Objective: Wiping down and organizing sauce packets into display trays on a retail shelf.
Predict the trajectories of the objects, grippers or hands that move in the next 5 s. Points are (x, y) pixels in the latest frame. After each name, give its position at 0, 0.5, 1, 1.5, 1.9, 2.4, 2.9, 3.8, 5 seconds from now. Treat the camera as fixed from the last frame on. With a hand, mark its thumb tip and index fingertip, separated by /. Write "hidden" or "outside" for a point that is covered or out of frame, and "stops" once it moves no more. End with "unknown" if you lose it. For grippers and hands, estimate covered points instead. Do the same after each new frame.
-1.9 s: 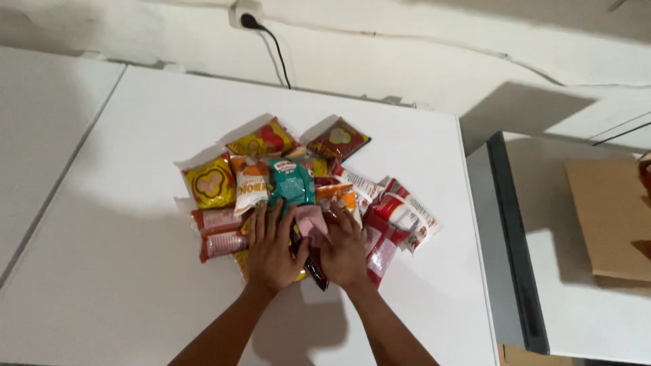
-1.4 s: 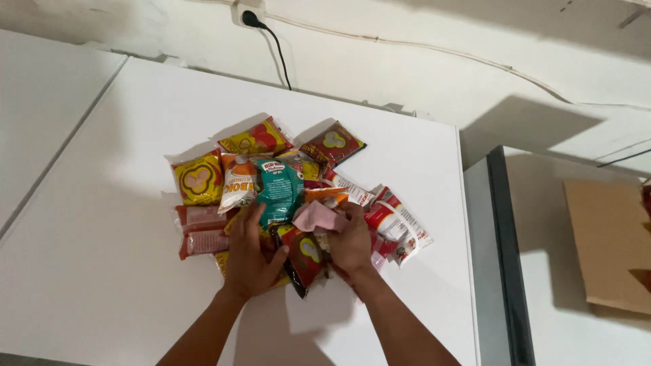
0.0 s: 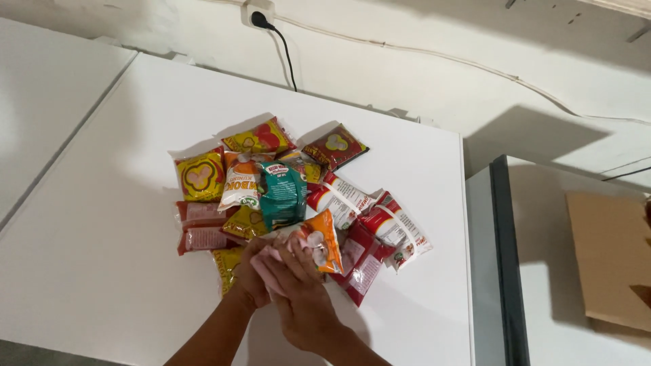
pink cloth: (269, 269) (293, 242) (324, 233) (359, 237) (327, 262) (387, 220) (360, 238) (366, 261) (342, 86)
orange and white sauce packet: (308, 245) (322, 249) (317, 260) (315, 261) (329, 240) (303, 266) (307, 252) (326, 260) (280, 49)
left hand: (269, 236)/(300, 233) (277, 230)/(311, 233) (284, 232)/(316, 238) (284, 235)/(311, 239) (296, 224)/(327, 232) (256, 249)/(295, 253) (276, 235)/(319, 236) (308, 243)/(296, 215) (240, 24)/outside
right hand: (279, 285)/(268, 252) (280, 283)/(279, 247) (304, 261)/(303, 230) (353, 234)/(350, 226) (320, 267)/(323, 250) (387, 231)/(394, 201) (360, 230)/(374, 206) (349, 244)/(337, 238) (322, 86)/(337, 49)

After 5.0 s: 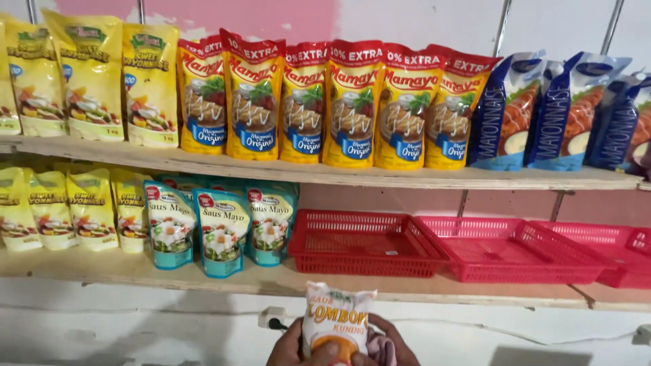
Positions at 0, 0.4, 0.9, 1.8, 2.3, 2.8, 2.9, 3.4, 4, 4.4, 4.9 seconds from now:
pink cloth: (381, 349) (369, 223) (353, 208) (351, 211) outside outside outside outside outside outside outside
orange and white sauce packet: (337, 330) (340, 225) (332, 224) (336, 232) stops
left hand: (332, 335)/(328, 311) (335, 222)/(331, 214) (338, 220)/(337, 223) (330, 220)/(333, 210) outside outside outside outside outside outside outside
right hand: (364, 347)/(365, 317) (352, 227)/(358, 213) (342, 213)/(342, 210) (346, 214)/(347, 204) outside outside outside outside outside outside outside

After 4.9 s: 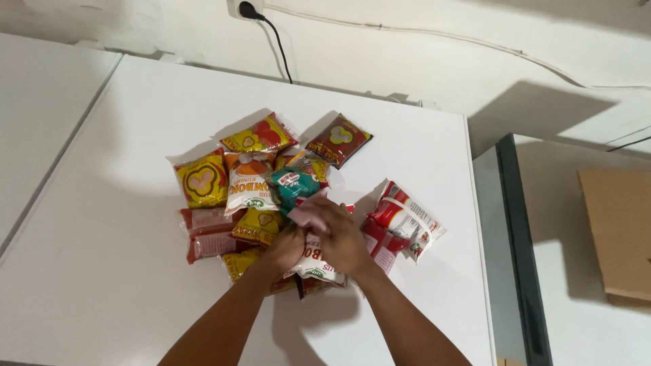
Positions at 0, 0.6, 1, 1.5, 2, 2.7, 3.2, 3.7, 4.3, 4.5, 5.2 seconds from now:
pink cloth: (308, 217) (336, 259) (325, 260) (362, 287) (390, 216) (432, 99) outside outside outside outside outside
red and white sauce packet: (319, 249) (317, 234) (316, 231) (354, 233) (346, 244) (366, 104) outside outside outside outside outside
left hand: (307, 222)/(312, 224) (300, 208)/(311, 229) (295, 205)/(300, 228) (313, 235)/(337, 229) (330, 237)/(345, 233) (332, 115)/(328, 99) outside outside outside outside outside
right hand: (318, 229)/(304, 202) (337, 261)/(327, 247) (310, 290)/(304, 266) (381, 239)/(371, 230) (387, 208)/(369, 211) (402, 82)/(381, 83) outside outside outside outside outside

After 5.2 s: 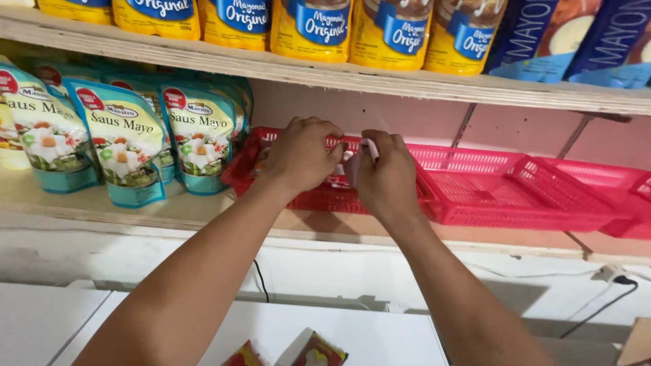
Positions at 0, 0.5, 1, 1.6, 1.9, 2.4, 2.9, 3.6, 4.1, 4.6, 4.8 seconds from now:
pink cloth: (358, 163) outside outside outside outside outside outside outside outside outside outside
left hand: (340, 150)/(337, 140) outside outside outside outside outside outside outside outside outside outside
right hand: (366, 154)/(365, 140) outside outside outside outside outside outside outside outside outside outside

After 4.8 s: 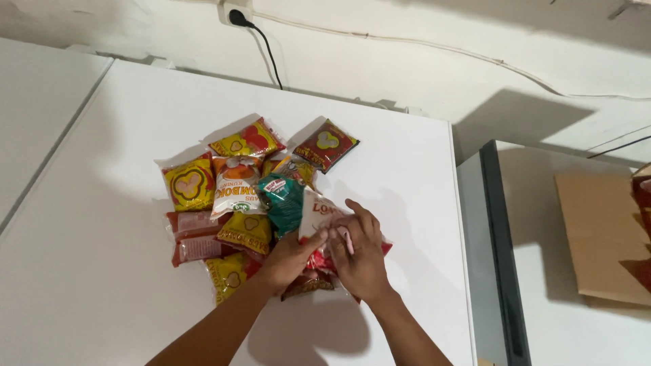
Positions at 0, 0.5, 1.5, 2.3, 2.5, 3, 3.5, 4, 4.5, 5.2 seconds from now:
pink cloth: (343, 237) (372, 184) (466, 10) outside outside outside outside (306, 213) (320, 263) (313, 236)
red and white sauce packet: (324, 229) (336, 238) outside outside outside outside outside outside hidden hidden
teal soy sauce packet: (283, 202) (283, 202) (283, 202) (283, 202) (283, 202) (283, 202) (283, 202) (283, 205) (316, 229) (301, 254)
left hand: (323, 231)/(327, 230) (326, 235)/(342, 231) outside outside outside outside outside (276, 194)/(266, 178) (298, 214)/(285, 206) (300, 240)/(307, 239)
right hand: (335, 232)/(334, 222) (365, 220)/(352, 221) (431, 12)/outside outside outside outside outside (304, 217)/(303, 205) (325, 229)/(315, 225) (318, 233)/(324, 213)

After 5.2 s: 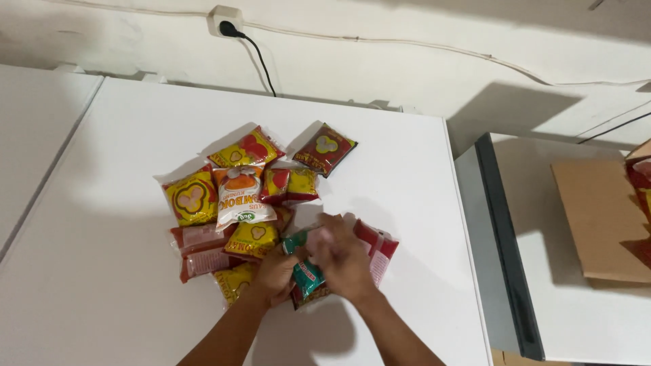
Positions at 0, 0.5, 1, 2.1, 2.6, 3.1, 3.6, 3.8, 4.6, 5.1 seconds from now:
pink cloth: (319, 242) (356, 229) (307, 269) hidden (350, 231) (350, 296) (364, 275) (322, 295) (336, 274) (398, 99)
teal soy sauce packet: (308, 260) (317, 254) (327, 252) (321, 243) (321, 241) (334, 245) (334, 244) (341, 248) (317, 218) outside
left hand: (305, 247)/(312, 245) (295, 241)/(307, 242) (298, 269)/(302, 247) (306, 222)/(326, 216) (289, 227)/(324, 228) (301, 235)/(327, 231) (322, 233)/(337, 241) (328, 227)/(339, 238) (317, 197)/(307, 193) outside
right hand: (325, 238)/(328, 219) (350, 226)/(350, 212) (307, 253)/(300, 236) (338, 223)/(337, 208) (340, 219)/(336, 203) (360, 225)/(345, 224) (376, 212)/(359, 216) (379, 218)/(335, 221) (343, 211)/(327, 207) (405, 2)/(386, 26)

